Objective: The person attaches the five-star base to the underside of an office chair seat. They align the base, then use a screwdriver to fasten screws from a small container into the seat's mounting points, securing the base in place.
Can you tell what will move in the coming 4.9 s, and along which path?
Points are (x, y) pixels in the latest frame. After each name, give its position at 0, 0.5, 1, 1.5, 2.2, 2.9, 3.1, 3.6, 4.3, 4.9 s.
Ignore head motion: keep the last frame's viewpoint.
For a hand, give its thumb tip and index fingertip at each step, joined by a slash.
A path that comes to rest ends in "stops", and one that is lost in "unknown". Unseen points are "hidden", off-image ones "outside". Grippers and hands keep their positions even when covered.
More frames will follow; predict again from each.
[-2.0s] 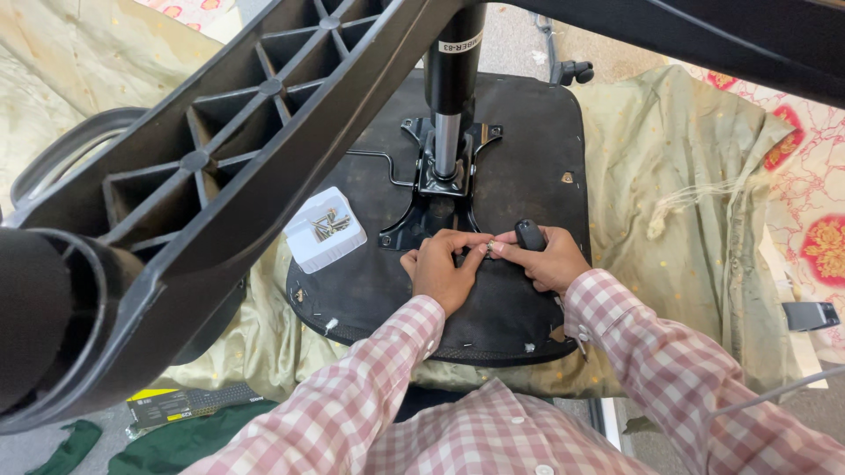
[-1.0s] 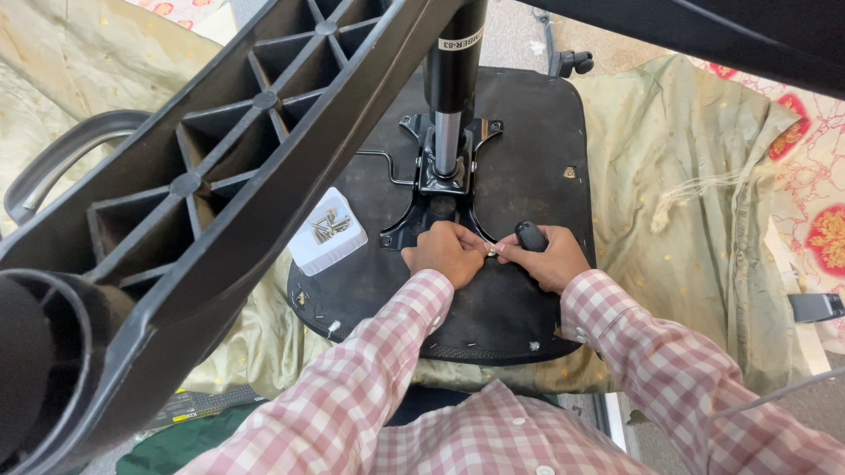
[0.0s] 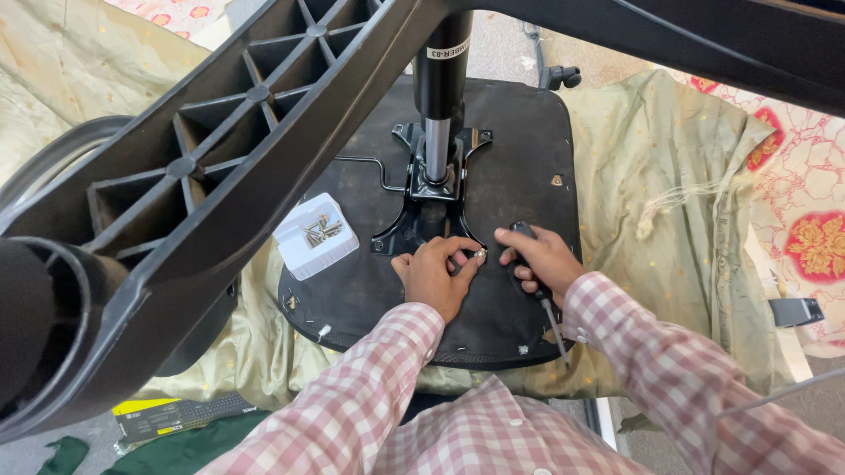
black-handled screwdriver: (539, 284) (534, 179) (518, 190) (519, 194) (505, 196) (525, 184) (526, 179) (497, 201) (492, 196) (489, 197)
left hand: (484, 263)/(482, 253) (489, 265)/(481, 256) (485, 263)/(479, 254) (485, 263)/(483, 255) (483, 266)/(481, 256) (480, 266)/(480, 255) (480, 267)/(481, 257) (473, 269)/(475, 257) (475, 270)/(468, 262) (473, 271)/(468, 264)
right hand: (501, 234)/(506, 239) (528, 169)/(551, 123) (503, 187)/(529, 141) (512, 190)/(537, 146) (491, 199)/(500, 154) (518, 177)/(536, 135) (517, 174)/(536, 131) (477, 208)/(517, 144) (478, 191)/(495, 150) (481, 190)/(510, 164)

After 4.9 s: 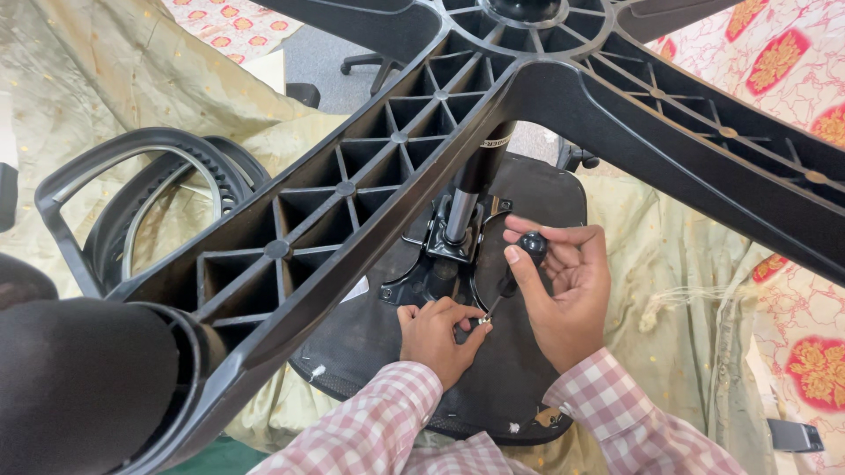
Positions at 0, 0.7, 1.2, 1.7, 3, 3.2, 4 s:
black-handled screwdriver: (520, 265) (510, 273) (515, 265) (518, 267) (511, 269) (500, 263) (532, 274)
right hand: (513, 257)/(544, 238) (514, 265)/(516, 237) (508, 268)/(533, 233) (509, 270)/(545, 235) (490, 258)/(509, 229) (517, 246)/(486, 230) (509, 246)/(520, 245)

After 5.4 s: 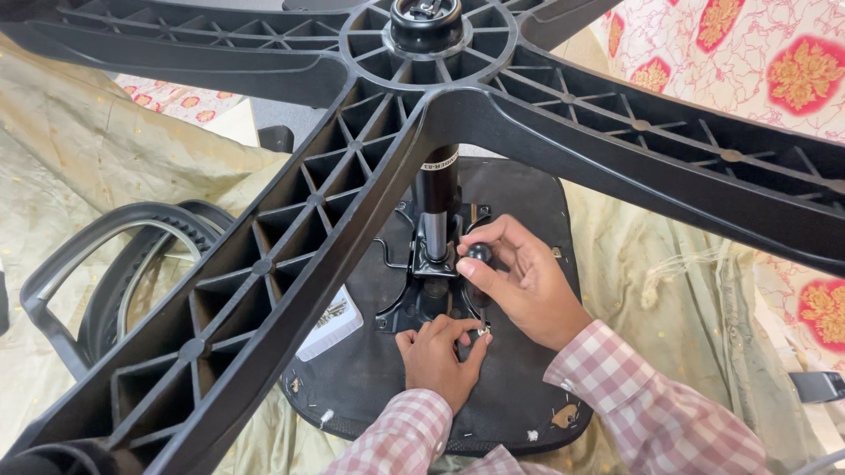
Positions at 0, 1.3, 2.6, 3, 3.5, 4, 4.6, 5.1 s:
black-handled screwdriver: (479, 268) (505, 284) (508, 286) (500, 284) (494, 278) (485, 280) (499, 279) (504, 281)
left hand: (490, 339)/(481, 333) (491, 339)/(485, 331) (492, 342)/(486, 330) (490, 341)/(484, 329) (487, 336)/(484, 328) (487, 339)/(485, 330) (489, 342)/(486, 332) (529, 318)/(498, 282)
right hand: (471, 259)/(472, 245) (510, 245)/(496, 231) (496, 259)/(508, 246) (510, 257)/(502, 249) (487, 257)/(483, 244) (485, 259)/(465, 250) (508, 245)/(479, 254) (511, 255)/(489, 258)

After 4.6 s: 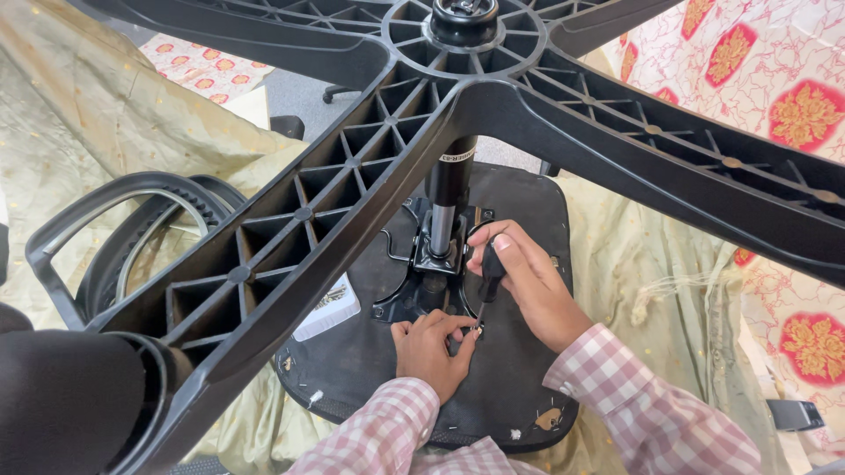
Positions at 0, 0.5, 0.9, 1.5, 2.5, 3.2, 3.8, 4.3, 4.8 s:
black-handled screwdriver: (491, 270) (495, 271) (502, 267) (503, 272) (497, 265) (506, 264) (507, 268) (508, 269) (515, 268)
left hand: (476, 337)/(474, 328) (516, 312)/(491, 275) (532, 283)/(524, 274) (527, 290)/(521, 283) (519, 280)/(512, 273) (524, 274)/(521, 277) (531, 290)/(528, 279) (531, 291)/(531, 278) (536, 284)/(533, 259)
right hand: (503, 239)/(476, 246) (504, 247)/(484, 250) (495, 249)/(482, 252) (489, 260)/(473, 263) (474, 268)/(465, 273) (486, 268)/(487, 267) (487, 274)/(486, 267) (489, 276)/(491, 270) (496, 278)/(498, 273)

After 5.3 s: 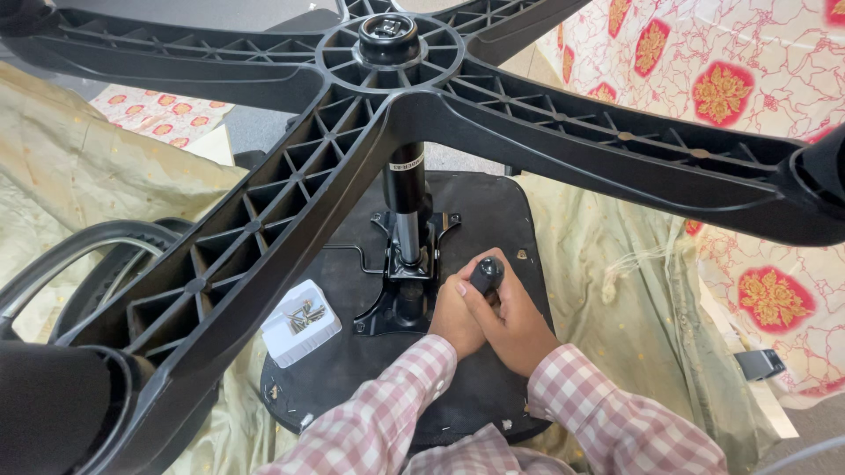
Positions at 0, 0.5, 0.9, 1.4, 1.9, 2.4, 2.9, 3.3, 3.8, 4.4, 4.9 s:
black-handled screwdriver: (485, 278) (468, 287) (464, 281) (473, 282) (472, 296) (452, 297) (449, 294) (459, 292) (463, 280) stops
left hand: (505, 293)/(502, 275) (492, 296)/(484, 298) (490, 292)/(478, 288) (495, 296)/(482, 294) (453, 360)/(427, 310) stops
right hand: (463, 287)/(465, 281) (449, 288)/(442, 294) (458, 242)/(460, 289) (455, 252)/(459, 295) (472, 233)/(478, 278) (423, 273)/(429, 306) (432, 250)/(408, 283) (459, 243)/(443, 290) (464, 249)/(451, 261) (463, 267)/(449, 249) (466, 262)/(460, 251)

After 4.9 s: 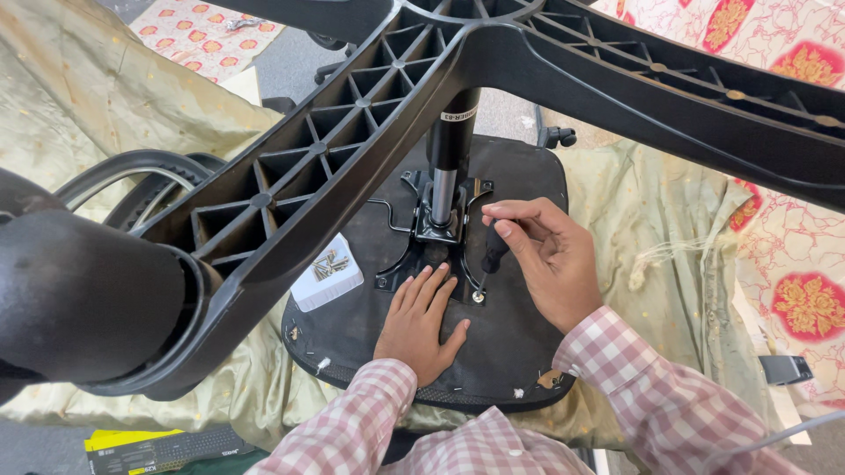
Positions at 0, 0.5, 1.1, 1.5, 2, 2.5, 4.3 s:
right hand: (502, 228)/(496, 216) (506, 227)/(499, 205) (482, 250)/(485, 208) (495, 250)/(498, 209) (505, 245)/(519, 213) (495, 246)/(524, 209) (494, 266)/(522, 226)

